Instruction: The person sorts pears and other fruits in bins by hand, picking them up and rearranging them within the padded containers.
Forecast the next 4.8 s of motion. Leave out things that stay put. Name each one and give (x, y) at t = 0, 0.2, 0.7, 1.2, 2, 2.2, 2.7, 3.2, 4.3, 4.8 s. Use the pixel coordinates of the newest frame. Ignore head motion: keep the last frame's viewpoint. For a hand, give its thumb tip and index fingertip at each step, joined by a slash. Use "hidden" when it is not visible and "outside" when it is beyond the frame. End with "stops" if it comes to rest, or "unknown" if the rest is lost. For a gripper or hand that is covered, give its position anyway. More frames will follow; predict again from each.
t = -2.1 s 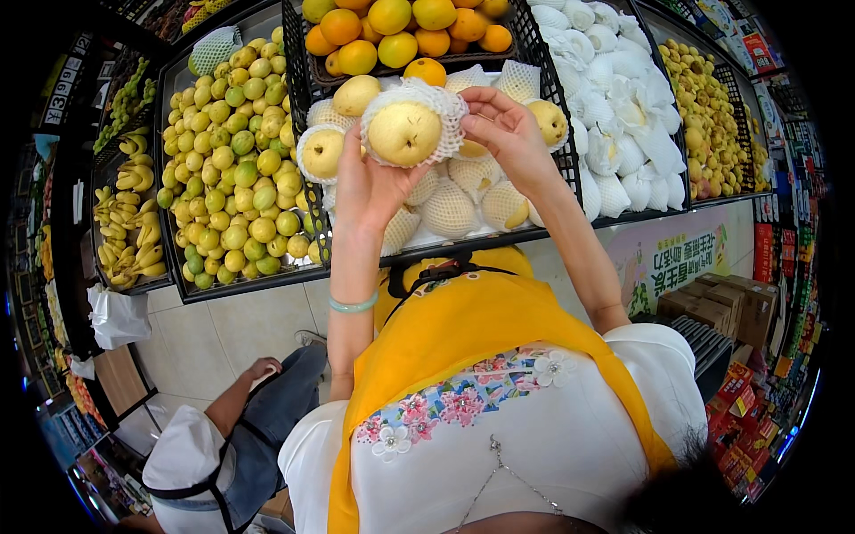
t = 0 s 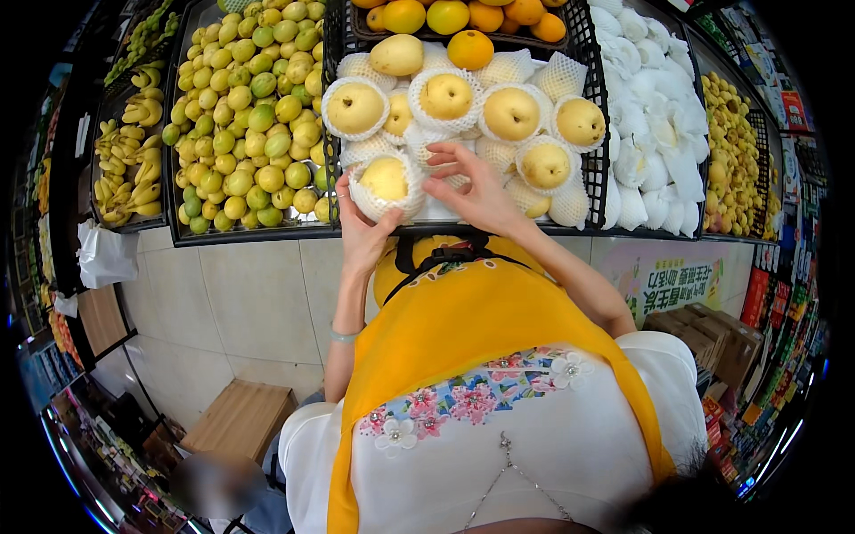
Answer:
yellow pear in white foam net: (385, 183) (399, 160) (421, 137) (426, 127) (430, 126) (420, 164) (379, 198) (408, 192) hidden (426, 195)
yellow pear in white foam net: (470, 190) (470, 190) (470, 190) (470, 190) (470, 190) (470, 190) (470, 190) (463, 188) (455, 139) (510, 90)
left hand: (406, 207)/(364, 168) (419, 194)/(362, 141) (376, 130)/(394, 109) (365, 113)/(393, 99) (372, 133)/(376, 114) (369, 162)/(373, 144) (406, 210)/(362, 175) (427, 207)/(384, 171) (412, 151)/(423, 125) (441, 153)/(408, 100)
right hand: (426, 187)/(431, 154) (409, 182)/(417, 129) (425, 154)/(448, 106) (471, 93)/(459, 102) (475, 101)/(466, 95) (459, 145)/(446, 133) (477, 200)/(467, 169) (454, 218)/(471, 167) (452, 190)/(467, 132) (460, 147)/(497, 80)

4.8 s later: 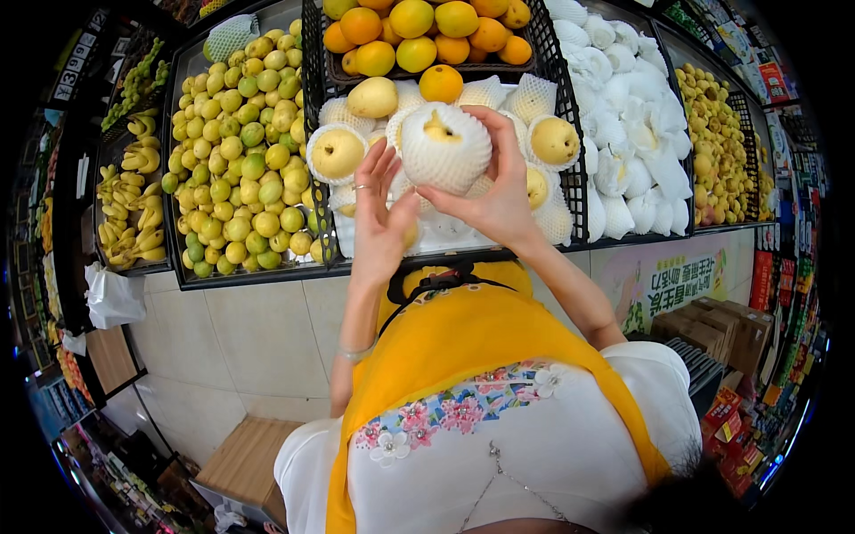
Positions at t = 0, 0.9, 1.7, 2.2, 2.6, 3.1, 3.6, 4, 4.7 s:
yellow pear in white foam net: (442, 147) (415, 138) (417, 162) (406, 145) (422, 139) (441, 125) (441, 127) (460, 142) (454, 225)
left hand: (416, 193)/(383, 145) (398, 163)/(383, 138) (366, 141)/(396, 134) (363, 139)/(388, 131) (387, 158)/(391, 144) (395, 144)/(391, 126) (390, 130)/(396, 122) (400, 128)/(399, 126) (427, 222)/(428, 215)
right hand: (431, 186)/(460, 117) (433, 173)/(440, 121) (461, 123)/(463, 123) (461, 143)/(451, 111) (474, 144)/(463, 99) (486, 149)/(475, 89) (458, 163)/(486, 94) (437, 175)/(495, 99) (459, 254)/(461, 193)

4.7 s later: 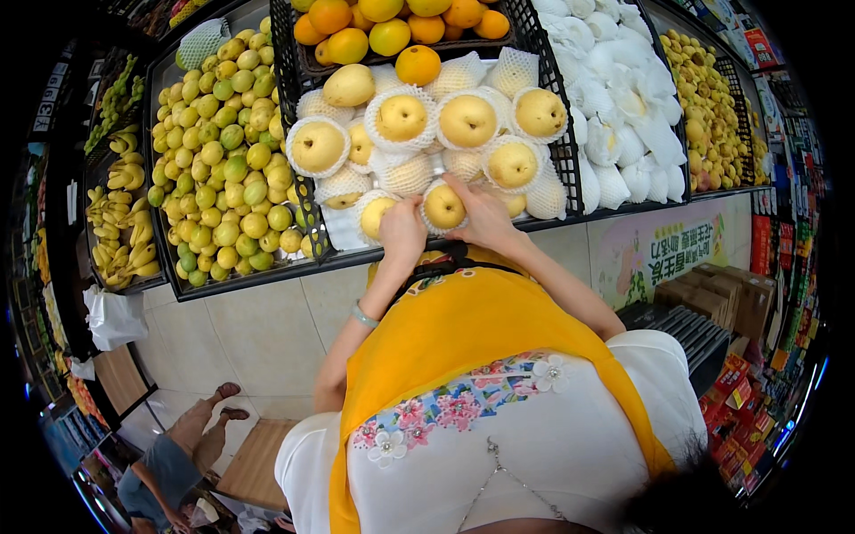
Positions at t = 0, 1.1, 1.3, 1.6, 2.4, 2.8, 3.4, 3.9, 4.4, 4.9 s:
yellow pear in white foam net: (401, 117) (403, 115) (403, 113) (320, 108) (346, 125) (408, 168) stops
yellow pear in white foam net: (405, 172) (405, 172) (405, 172) (403, 174) (457, 182) (507, 167) (501, 166) (389, 115) (397, 114) (397, 114)
left hand: (417, 206)/(417, 199) (414, 140)/(402, 91) (412, 133)/(397, 90) (330, 111)/(303, 93) (364, 128)/(336, 113) (425, 182)/(397, 151) (370, 231)/(348, 208) (364, 212)/(359, 209) (358, 204)/(362, 209) (357, 205)/(365, 213)
right hand: (452, 236)/(449, 174) (395, 190)/(415, 150) (403, 192)/(416, 156) (411, 194)/(406, 155) (452, 222)/(473, 166) (485, 216)/(525, 151) (477, 207)/(514, 147) (400, 145)/(401, 96) (393, 221)/(399, 209) (410, 218)/(400, 203)

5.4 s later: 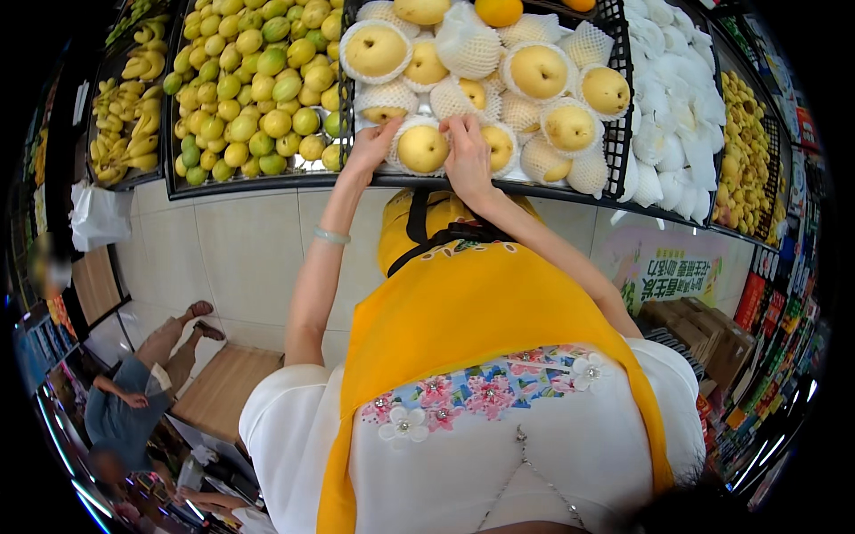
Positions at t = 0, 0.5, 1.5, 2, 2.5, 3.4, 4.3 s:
yellow pear in white foam net: (422, 147) (420, 150) (426, 139) (443, 133) (451, 111) stops
yellow pear in white foam net: (468, 44) (468, 44) (468, 44) (468, 44) (462, 53) (470, 64) (459, 53)
left hand: (399, 118)/(400, 134) (401, 118)/(402, 129) (432, 167)/(403, 118) (429, 148)/(398, 103) (448, 35)/(429, 39) (452, 78)/(449, 74) (444, 76)/(432, 49)
right hand: (451, 139)/(444, 126) (448, 144)/(440, 124) (447, 164)/(434, 123) (452, 145)/(452, 113) (465, 31)/(480, 32) (478, 78)/(476, 49) (461, 77)/(464, 26)

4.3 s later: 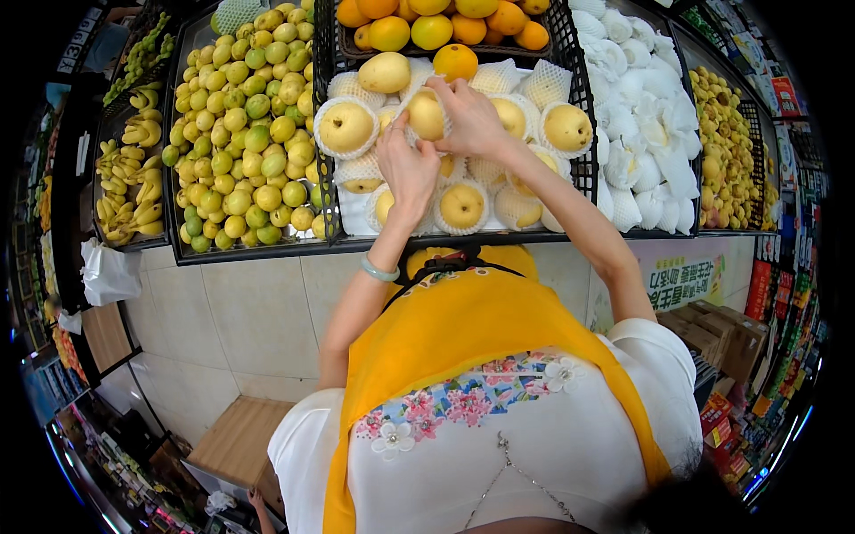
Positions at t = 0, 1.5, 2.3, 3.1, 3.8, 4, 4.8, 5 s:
yellow pear in white foam net: (427, 115) (435, 118) (433, 120) (454, 121) (442, 126) (441, 127) (443, 134) (456, 147)
left hand: (415, 140)/(402, 114) (427, 130)/(364, 88) (395, 121)/(387, 102) (422, 133)/(399, 107) (398, 117)/(409, 110) (390, 114)/(422, 106) (403, 117)/(425, 112) (422, 132)/(422, 127)
right hand: (432, 138)/(428, 88) (483, 80)/(450, 88) (424, 151)/(445, 84) (431, 149)/(480, 88) (476, 97)/(466, 95) (479, 92)/(471, 94) (464, 168)/(456, 90) (465, 180)/(447, 116)

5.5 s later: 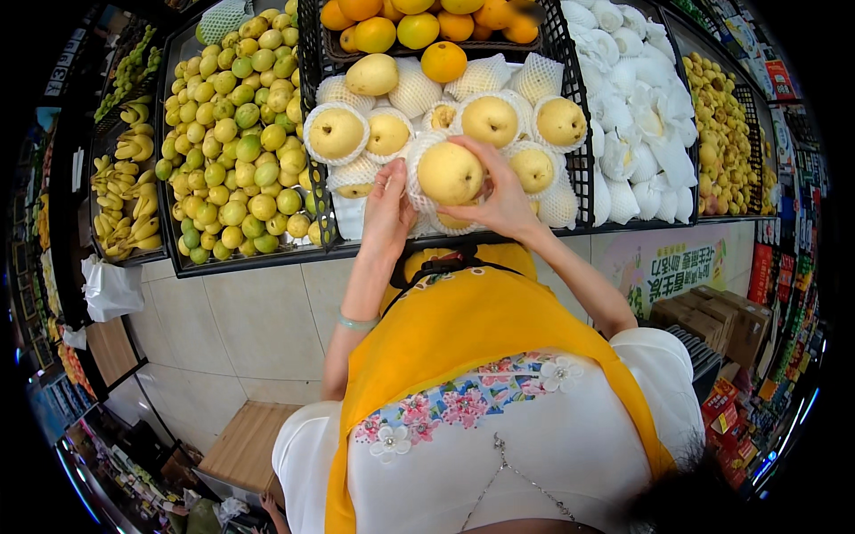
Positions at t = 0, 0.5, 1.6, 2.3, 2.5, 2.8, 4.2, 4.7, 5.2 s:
yellow pear in white foam net: (448, 172) (416, 117) stops
orange: (444, 61) (444, 61) (444, 61) (444, 61) (444, 61) (444, 61) (480, 24) outside outside
left hand: (395, 165)/(405, 159) (399, 146)/(390, 137) (404, 146)/(384, 127) (392, 93)/(369, 58) (386, 103)/(363, 67) (378, 105)/(356, 70) (325, 179)/(323, 169) (326, 162)/(326, 154) (322, 169)/(320, 162)
right hand: (445, 208)/(454, 142) (427, 142)/(410, 92) (431, 142)/(431, 79) (516, 115)/(515, 107) (536, 123)/(534, 116) (588, 126)/(591, 120) (492, 16)/(481, 28) outside outside

